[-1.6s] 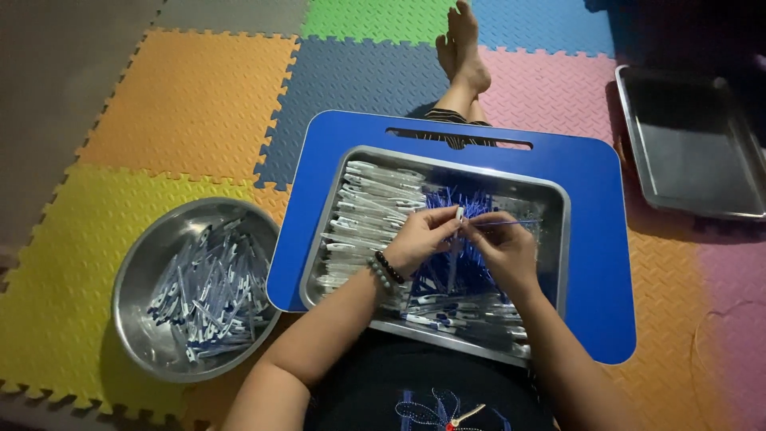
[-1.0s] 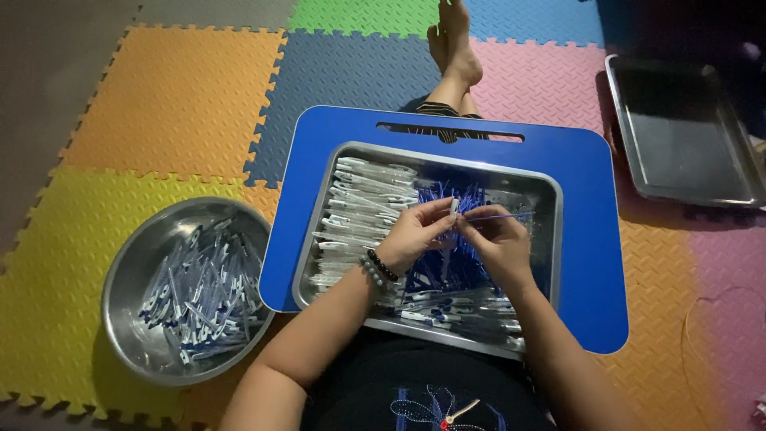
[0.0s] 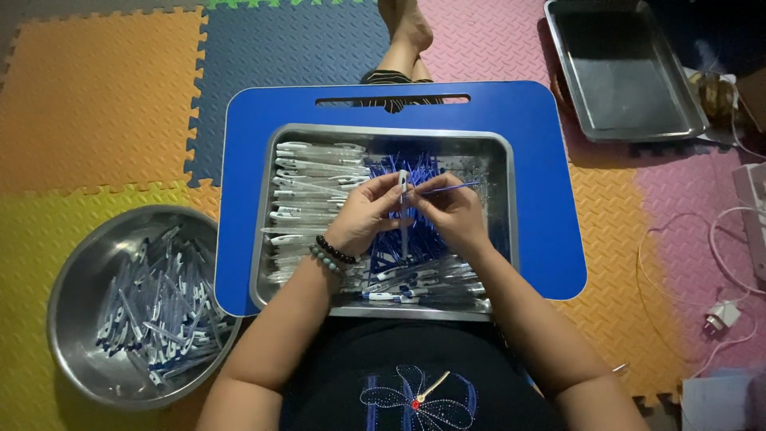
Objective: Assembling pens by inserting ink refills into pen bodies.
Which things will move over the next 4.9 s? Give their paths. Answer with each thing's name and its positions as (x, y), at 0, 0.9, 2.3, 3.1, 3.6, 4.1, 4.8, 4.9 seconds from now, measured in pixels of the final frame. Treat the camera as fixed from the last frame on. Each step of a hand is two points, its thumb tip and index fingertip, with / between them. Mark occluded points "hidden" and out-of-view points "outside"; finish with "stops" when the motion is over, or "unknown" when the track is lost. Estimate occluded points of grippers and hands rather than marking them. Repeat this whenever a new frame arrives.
thin blue ink refill: (445, 188) (433, 175) hidden (424, 188) (428, 186) (473, 162) (512, 155) (513, 152)
clear pen body with white clip: (403, 213) (402, 211) (399, 234) (383, 219) (379, 223) (372, 197) hidden hidden
left hand: (399, 184)/(404, 173) (396, 181)/(396, 170) (402, 201)/(411, 188) (399, 194)/(407, 190) (399, 195)/(406, 191) (357, 162)/(359, 154) (351, 177)/(350, 163) (398, 220)/(399, 217)
right hand: (412, 203)/(419, 191) (420, 193)/(429, 158) (429, 179)/(414, 181) (448, 166)/(424, 177) (445, 170)/(430, 171) (481, 158)/(469, 161) (500, 153)/(496, 153) (502, 152)/(497, 153)

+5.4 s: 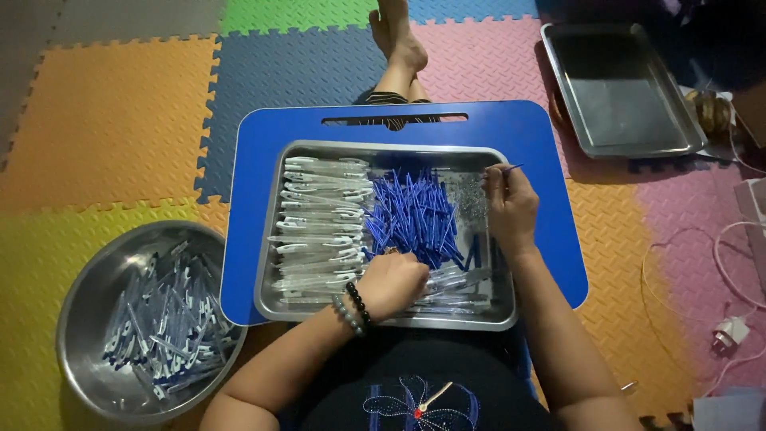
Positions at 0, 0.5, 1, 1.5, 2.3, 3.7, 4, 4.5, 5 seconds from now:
thin blue ink refill: (505, 169) (464, 179) (440, 208) (440, 216) (435, 231) (428, 208) (449, 199) (418, 200) (433, 197)
clear pen body with white clip: hidden (418, 230) (405, 229) (403, 231) (403, 232) (403, 257) stops
left hand: (421, 286)/(418, 283) (401, 201)/(401, 192) (394, 197)/(399, 186) (395, 199)/(399, 182) (399, 203)/(399, 187) (415, 228)/(418, 223) (413, 231)/(421, 215) (405, 218)/(411, 202) (411, 225)/(415, 221)
right hand: (497, 169)/(490, 171) (431, 194)/(437, 184) (409, 223)/(413, 212) (405, 224)/(412, 215) (400, 221)/(404, 220) (434, 199)/(426, 200) (477, 176)/(466, 175) (427, 200)/(424, 200) (433, 195)/(427, 199)

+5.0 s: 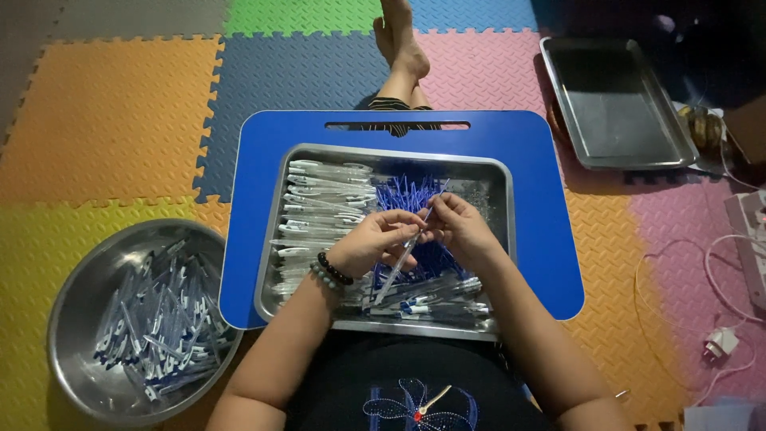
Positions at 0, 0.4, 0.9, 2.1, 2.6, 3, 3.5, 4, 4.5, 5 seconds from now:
thin blue ink refill: (436, 200) (449, 192) (497, 177) (513, 173) (486, 167) (455, 204) (440, 211) (441, 209) (439, 215) (442, 175)
clear pen body with white clip: (401, 256) (394, 262) (319, 186) hidden hidden hidden hidden hidden hidden hidden
clear pen body with white clip: hidden hidden hidden hidden (424, 222) (402, 215) (403, 224) stops
left hand: (414, 227)/(417, 223) (408, 221)/(414, 214) (300, 172)/(297, 171) (393, 295)/(387, 286) (409, 227)/(410, 213) (393, 188)/(395, 189) (389, 192)/(394, 186) (396, 197)/(397, 188) (397, 200)/(397, 191) (390, 194)/(394, 185)
right hand: (436, 197)/(430, 201) (449, 189)/(448, 189) (486, 185)/(490, 184) (503, 172)/(502, 172) (449, 177)/(460, 173) (422, 205)/(429, 203) (409, 219)/(415, 211) (409, 216)/(416, 208) (407, 219)/(416, 212) (419, 212)/(434, 173)

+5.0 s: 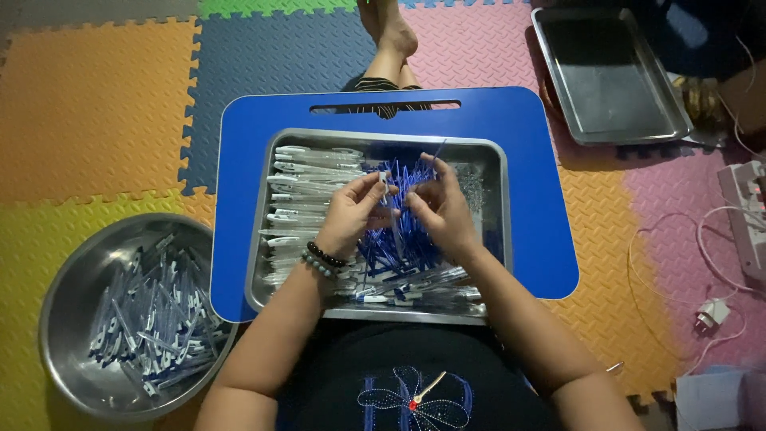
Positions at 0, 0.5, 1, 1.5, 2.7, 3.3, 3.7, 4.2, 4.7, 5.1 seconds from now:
thin blue ink refill: (432, 160) hidden hidden hidden hidden (427, 193) (426, 202) (415, 218) hidden hidden
clear pen body with white clip: (393, 217) (400, 235) (398, 237) (363, 194) hidden hidden hidden hidden hidden hidden
clear pen body with white clip: hidden hidden hidden hidden (386, 217) (391, 222) (392, 222) (391, 221) (386, 219) (398, 244)
left hand: (380, 181)/(385, 173) (401, 200)/(407, 199) (403, 207)/(408, 207) (353, 161)/(360, 155) (375, 183)/(383, 172) (386, 190)/(388, 172) (386, 190)/(387, 172) (384, 190)/(383, 175) (381, 185)/(378, 170) (410, 222)/(408, 209)
right hand: (410, 199)/(424, 159) (413, 189)/(410, 194) (415, 187)/(410, 193) (419, 184)/(417, 180) (409, 196)/(414, 188) (400, 204)/(406, 193) (395, 210)/(401, 204) (392, 209)/(393, 212) (409, 216)/(417, 173) (409, 193)/(416, 202)

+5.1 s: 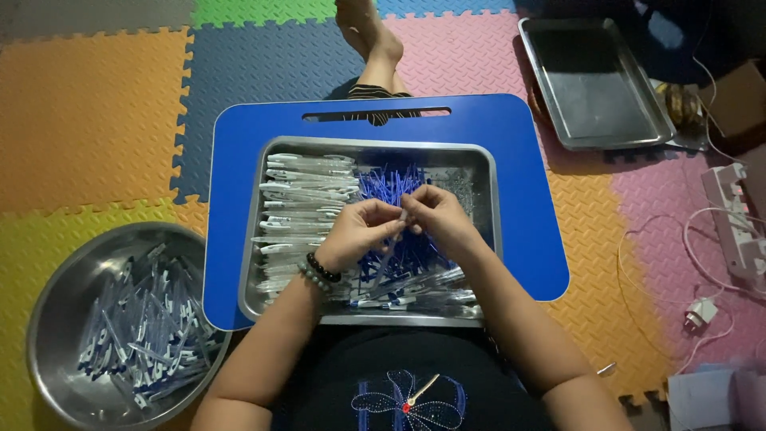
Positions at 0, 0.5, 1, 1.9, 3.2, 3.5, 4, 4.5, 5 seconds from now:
thin blue ink refill: hidden hidden hidden hidden (409, 202) (406, 215) (404, 206) (460, 168) (472, 166)
clear pen body with white clip: (390, 247) (394, 239) (399, 236) (397, 235) (370, 242) (364, 229) (363, 234) (294, 213) hidden
left hand: (402, 224)/(400, 212) (401, 226)/(404, 217) (400, 236)/(402, 223) (397, 232)/(402, 221) (382, 221)/(394, 214) (379, 210)/(385, 214) (369, 203)/(375, 191) (304, 220)/(325, 210) (386, 300)/(393, 287)
right hand: (400, 196)/(407, 205) (409, 188)/(415, 201) (413, 185)/(421, 198) (418, 181)/(415, 188) (421, 181)/(412, 187) (410, 191)/(405, 201) (411, 204)/(410, 198) (462, 179)/(462, 174) (466, 170)/(462, 172)

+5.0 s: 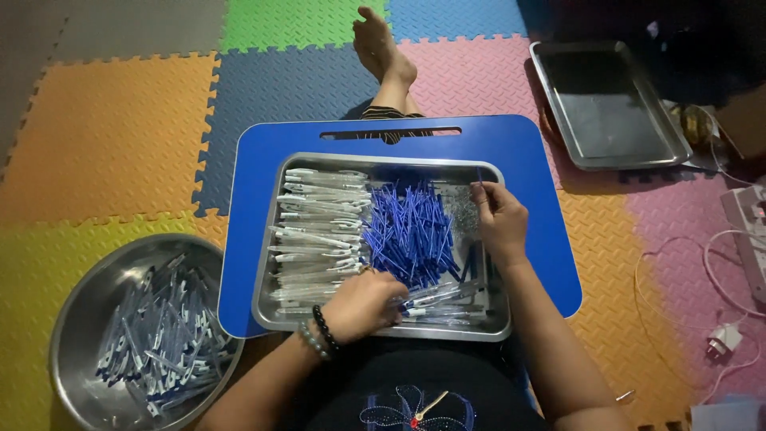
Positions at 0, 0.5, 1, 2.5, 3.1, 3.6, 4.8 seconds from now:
thin blue ink refill: (481, 182) (484, 178) (507, 173) (429, 220) (427, 223) (426, 238) hidden
clear pen body with white clip: hidden hidden (406, 269) (392, 239) (393, 242) (393, 240) (396, 257)
left hand: (394, 313)/(401, 300) (388, 314)/(385, 305) (385, 277)/(395, 268) (386, 209)/(389, 201) (392, 211)/(390, 206) (390, 208)/(388, 205) (405, 234)/(409, 227)
right hand: (475, 186)/(472, 188) (477, 184)/(471, 194) (501, 177)/(482, 196) (398, 229)/(402, 217) (394, 231)/(402, 222) (391, 227)/(395, 228) (410, 210)/(411, 219)

